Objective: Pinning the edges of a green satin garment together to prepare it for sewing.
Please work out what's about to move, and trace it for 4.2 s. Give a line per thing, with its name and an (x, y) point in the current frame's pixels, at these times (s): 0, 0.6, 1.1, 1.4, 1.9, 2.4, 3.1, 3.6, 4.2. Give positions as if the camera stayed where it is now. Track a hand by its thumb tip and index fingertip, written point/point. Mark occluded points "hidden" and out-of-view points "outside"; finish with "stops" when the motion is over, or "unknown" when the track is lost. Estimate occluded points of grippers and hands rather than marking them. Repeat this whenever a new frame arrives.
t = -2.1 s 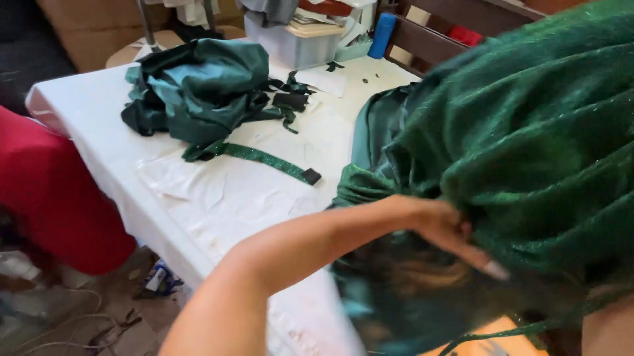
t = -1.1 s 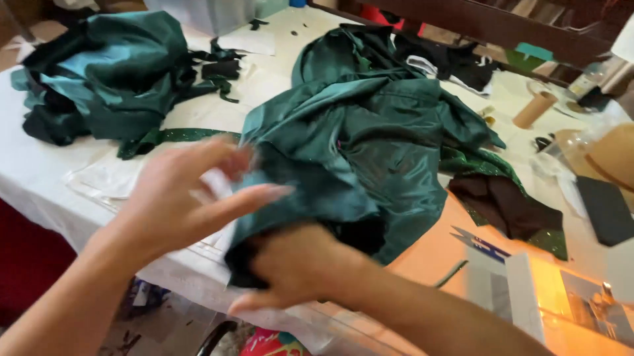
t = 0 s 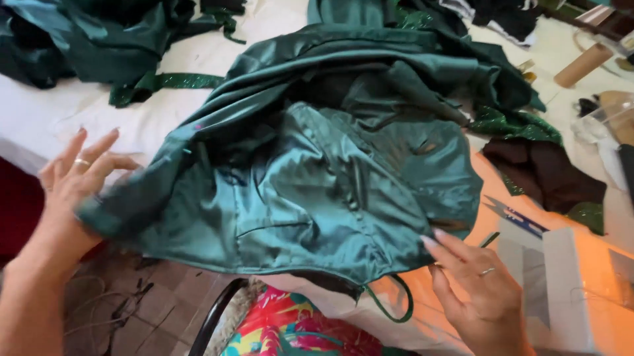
left hand: (126, 178)/(127, 167) (334, 299)/(336, 295) (337, 301)/(329, 310) (332, 314)/(332, 318) (343, 320)/(350, 318) (337, 324)/(341, 311) (346, 320)/(349, 315) (348, 318)/(352, 307) (347, 290)/(340, 303)
right hand: (436, 265)/(428, 246) (373, 299)/(389, 296) (368, 300)/(387, 297) (367, 301)/(386, 298) (367, 299)/(387, 299) (363, 299)/(389, 299) (367, 304)/(386, 304) (366, 300)/(389, 301) (363, 299)/(384, 303)

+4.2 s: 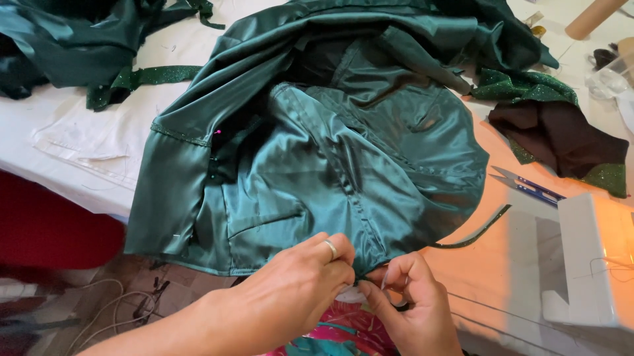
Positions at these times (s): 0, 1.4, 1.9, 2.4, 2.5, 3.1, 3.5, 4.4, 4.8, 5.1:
left hand: (344, 278)/(338, 292) (341, 274)/(342, 268) (349, 303)/(346, 292) (347, 294)/(350, 282) (341, 303)/(349, 284) (336, 301)/(347, 290) (338, 298)/(345, 289) (346, 282)/(339, 290) (348, 286)/(342, 290) (345, 292)/(345, 288)
right hand: (364, 286)/(387, 287) (359, 284)/(388, 285) (366, 284)/(392, 284) (365, 283)/(395, 286) (367, 283)/(395, 286) (368, 281)/(393, 279) (366, 278)/(391, 280) (369, 292)/(364, 282) (368, 285)/(370, 282) (362, 287)/(367, 277)

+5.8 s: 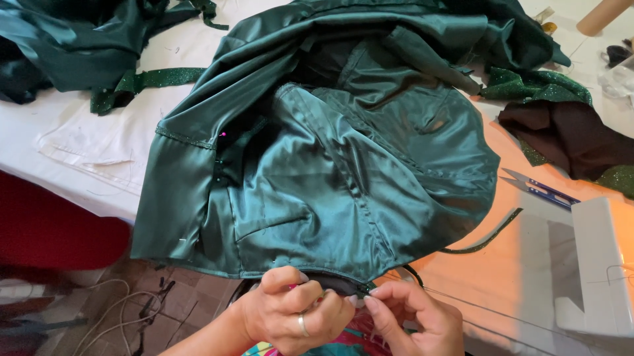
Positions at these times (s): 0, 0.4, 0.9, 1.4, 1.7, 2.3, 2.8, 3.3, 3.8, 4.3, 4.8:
green satin dress: (321, 145) (321, 146) (322, 148) (322, 149) (324, 148) (326, 149) (328, 147) stops
left hand: (351, 305)/(346, 309) (349, 312)/(353, 309) (345, 316)/(345, 311) (339, 313)/(356, 312) (333, 313)/(350, 312) (329, 322)/(345, 307) (347, 310)/(358, 300) (335, 319)/(357, 296) (353, 310)/(359, 299) (353, 307)/(362, 297) (362, 297)/(352, 299)
right hand: (369, 299)/(372, 297) (372, 297)/(374, 297) (371, 292)/(370, 298) (371, 294)/(369, 302) (372, 292)/(369, 300) (372, 291)/(369, 301) (372, 289)/(369, 297) (373, 289)/(370, 298) (373, 287)/(368, 297) (412, 285)/(399, 292) (372, 290)/(387, 290)

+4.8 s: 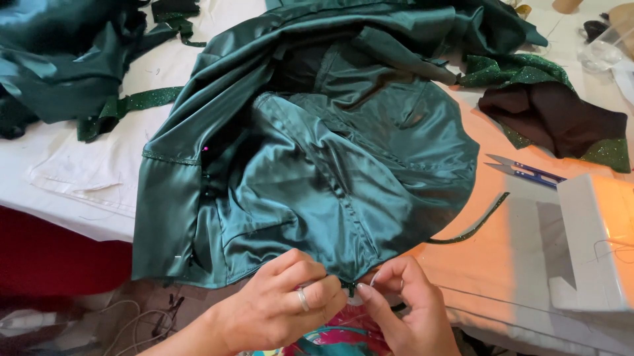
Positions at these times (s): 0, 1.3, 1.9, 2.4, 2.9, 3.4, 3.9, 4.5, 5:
left hand: (342, 295)/(333, 298) (343, 286)/(338, 292) (337, 282)/(337, 284) (336, 277)/(339, 282) (337, 275)/(336, 283) (336, 274)/(334, 282) (327, 303)/(317, 306) (315, 302)/(323, 285) (328, 302)/(329, 293)
right hand: (360, 288)/(376, 286) (356, 285)/(385, 287) (358, 286)/(381, 282) (358, 285)/(382, 283) (357, 285)/(383, 284) (351, 286)/(382, 280) (364, 283)/(375, 262) (366, 281)/(376, 261) (365, 280)/(381, 264)

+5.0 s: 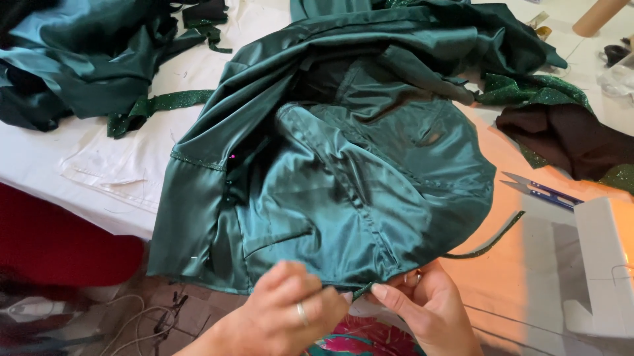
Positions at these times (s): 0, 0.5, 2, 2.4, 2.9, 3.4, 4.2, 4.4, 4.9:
green satin dress: (327, 160) (328, 159) (327, 157) (327, 159) (327, 159) (321, 154) (315, 153) (314, 154) (309, 155)
left hand: (345, 305)/(346, 296) (345, 278)/(335, 282) (364, 290)/(357, 292) (359, 296)/(362, 282) (364, 278)/(364, 277) (358, 272)/(357, 266) (368, 257)/(360, 245) (365, 249)/(362, 243) (359, 248)/(357, 245)
right hand: (378, 287)/(394, 273) (375, 291)/(390, 275) (378, 285)/(374, 278) (376, 283)/(371, 284) (395, 279)/(401, 283) (380, 281)/(377, 267) (371, 251)/(373, 249) (373, 243)/(369, 249) (368, 226)/(369, 243)

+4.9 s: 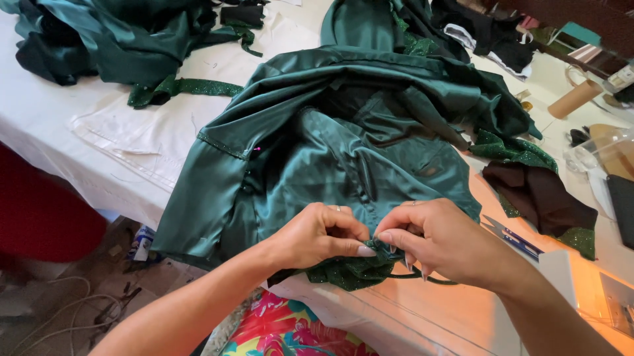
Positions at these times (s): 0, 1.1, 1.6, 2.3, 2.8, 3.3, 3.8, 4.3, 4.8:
left hand: (370, 253)/(367, 250) (364, 267)/(365, 260) (360, 294)/(361, 292) (362, 292)/(355, 294) (362, 291)/(354, 295) (354, 305)/(350, 307) (351, 314)/(347, 318) (355, 317)/(349, 321) (354, 312)/(347, 314)
right hand: (382, 234)/(379, 250) (379, 277)/(376, 263) (373, 322)/(393, 311) (371, 296)/(372, 327) (377, 293)/(378, 329) (378, 305)/(386, 322) (378, 301)/(390, 325) (373, 313)/(367, 316) (379, 307)/(369, 309)

